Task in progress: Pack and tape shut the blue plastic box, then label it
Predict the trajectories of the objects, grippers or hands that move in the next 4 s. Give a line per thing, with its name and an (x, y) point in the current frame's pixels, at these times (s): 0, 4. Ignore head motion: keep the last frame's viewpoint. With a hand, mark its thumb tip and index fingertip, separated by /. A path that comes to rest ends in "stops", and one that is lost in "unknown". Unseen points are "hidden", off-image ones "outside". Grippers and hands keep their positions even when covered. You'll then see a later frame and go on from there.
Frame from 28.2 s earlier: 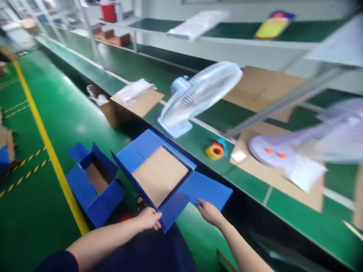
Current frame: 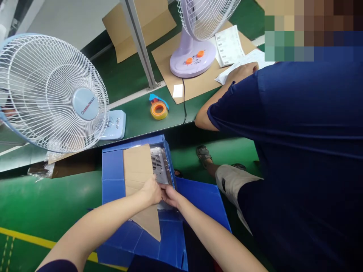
brown cardboard sheet: (141, 189) (147, 180)
left hand: (160, 196)/(156, 192) (143, 209)/(141, 198)
right hand: (155, 180)/(153, 187) (156, 182)/(161, 176)

